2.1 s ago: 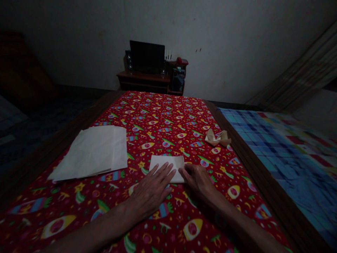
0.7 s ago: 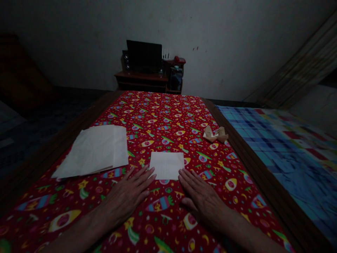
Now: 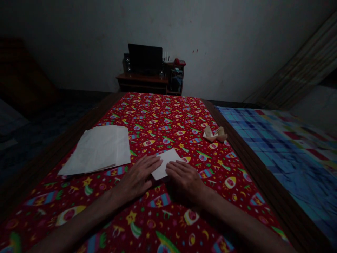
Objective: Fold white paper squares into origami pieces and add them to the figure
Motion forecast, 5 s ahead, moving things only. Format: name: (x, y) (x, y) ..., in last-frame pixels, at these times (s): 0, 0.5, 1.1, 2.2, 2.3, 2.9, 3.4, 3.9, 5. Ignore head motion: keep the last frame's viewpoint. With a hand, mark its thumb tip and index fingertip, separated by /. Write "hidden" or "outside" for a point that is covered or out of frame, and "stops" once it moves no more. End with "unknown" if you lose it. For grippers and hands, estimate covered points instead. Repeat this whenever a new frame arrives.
white folded paper: (166, 164) (172, 171) (172, 167) (172, 166) (172, 166) (172, 166) (172, 166) (172, 167) (179, 155)
left hand: (153, 176)/(163, 163) (162, 184)/(165, 185) (162, 168)/(163, 161) (174, 182)/(180, 170) (173, 182)/(180, 171) (173, 184)/(180, 172) (166, 186)/(173, 174) (164, 185)/(169, 174) (164, 168)/(175, 153)
right hand: (171, 176)/(166, 173) (184, 183)/(178, 184) (183, 169)/(183, 175) (182, 165)/(185, 172) (182, 165)/(185, 172) (183, 164)/(185, 169) (185, 200)/(180, 178) (184, 195)/(178, 177) (187, 167)/(182, 168)

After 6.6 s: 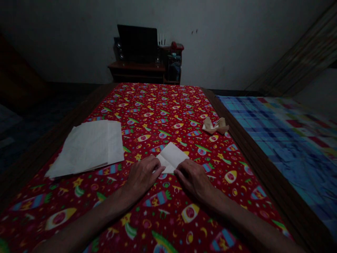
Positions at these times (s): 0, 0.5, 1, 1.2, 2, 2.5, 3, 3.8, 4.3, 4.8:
white folded paper: (170, 159) (171, 158) (172, 158) (170, 157) (169, 159) (170, 159) (170, 158) (170, 159) (172, 160) (174, 168)
left hand: (163, 167)/(158, 170) (163, 166)/(158, 169) (163, 170)/(167, 162) (163, 178)/(170, 171) (150, 184)/(156, 184) (157, 184)/(176, 175) (155, 184)/(170, 171) (154, 184)/(169, 171) (160, 182)/(171, 172) (160, 183)/(172, 176)
right hand: (178, 172)/(179, 174) (178, 172)/(180, 174) (177, 176)/(173, 173) (178, 177)/(171, 172) (181, 177)/(179, 177) (181, 177)/(179, 178) (181, 177)/(179, 177) (185, 159)/(183, 151) (191, 171)/(190, 159) (187, 172)/(187, 156)

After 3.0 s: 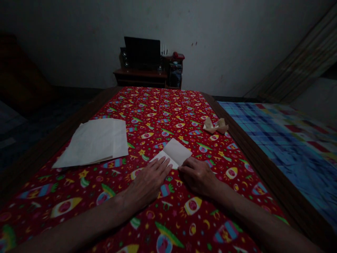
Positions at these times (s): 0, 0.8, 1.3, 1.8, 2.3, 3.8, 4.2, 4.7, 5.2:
white folded paper: (172, 155) (172, 155) (175, 156) (177, 164) (179, 171) (174, 167) (174, 166) stops
left hand: (158, 179)/(172, 167) (157, 179)/(171, 167) (163, 176)/(173, 167) (163, 178)/(174, 171) (174, 190)/(176, 178) (161, 183)/(175, 179) (163, 184)/(177, 181) (166, 187)/(176, 183) (169, 190)/(175, 184)
right hand: (183, 172)/(181, 173) (187, 155)/(185, 148) (193, 166)/(192, 155) (189, 167)/(189, 153) (191, 192)/(183, 184) (180, 170)/(183, 173) (180, 169)/(183, 173) (180, 171)/(183, 174) (181, 188)/(173, 180)

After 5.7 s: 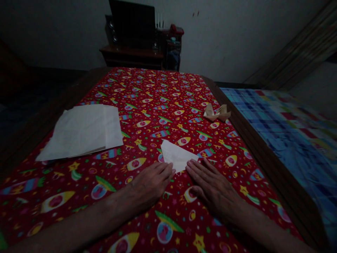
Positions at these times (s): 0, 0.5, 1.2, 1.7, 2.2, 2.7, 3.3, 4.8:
white folded paper: (176, 156) (178, 157) (176, 159) (176, 159) (177, 159) (177, 159) (172, 149) (170, 153)
left hand: (166, 182)/(174, 172) (173, 162)/(171, 162) (172, 153)/(174, 145) (170, 154)/(175, 144) (170, 153)/(174, 147) (170, 152)/(168, 149) (163, 144)/(160, 144) (165, 145)/(165, 146)
right hand: (194, 187)/(186, 170) (185, 163)/(191, 163) (187, 161)/(192, 160) (188, 160)/(188, 155) (188, 160)/(190, 158) (189, 160)/(191, 156) (182, 143)/(183, 142) (180, 151)/(180, 153)

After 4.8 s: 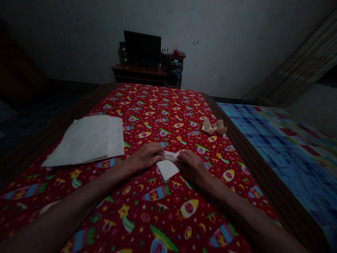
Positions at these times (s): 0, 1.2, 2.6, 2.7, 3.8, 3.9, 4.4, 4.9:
white folded paper: (168, 164) (168, 165) (169, 163) (170, 162) (169, 163) (169, 163) (170, 157) (171, 164)
left hand: (163, 156)/(164, 158) (167, 158)/(165, 161) (162, 181)/(164, 164) (167, 183)/(169, 165) (162, 163)/(164, 150) (160, 163)/(162, 152) (161, 150)/(157, 153) (158, 169)/(165, 167)
right hand: (178, 162)/(178, 165) (177, 164)/(175, 166) (184, 187)/(176, 170) (179, 187)/(173, 169) (180, 168)/(182, 155) (180, 168)/(183, 155) (186, 157)/(185, 157) (182, 170)/(182, 170)

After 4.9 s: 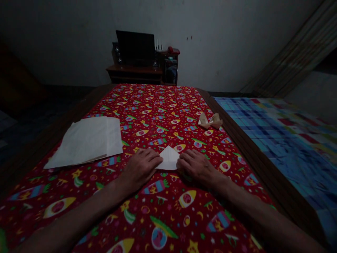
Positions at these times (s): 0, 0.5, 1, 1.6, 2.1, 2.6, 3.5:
left hand: (157, 164)/(163, 162) (159, 164)/(160, 167) (158, 156)/(154, 161) (158, 159)/(166, 155) (169, 178)/(176, 162) (170, 178)/(176, 163) (152, 165)/(157, 158)
right hand: (180, 164)/(180, 165) (184, 165)/(183, 167) (182, 158)/(186, 164) (182, 157)/(187, 163) (182, 157)/(186, 163) (183, 161)/(177, 152) (174, 164)/(173, 163)

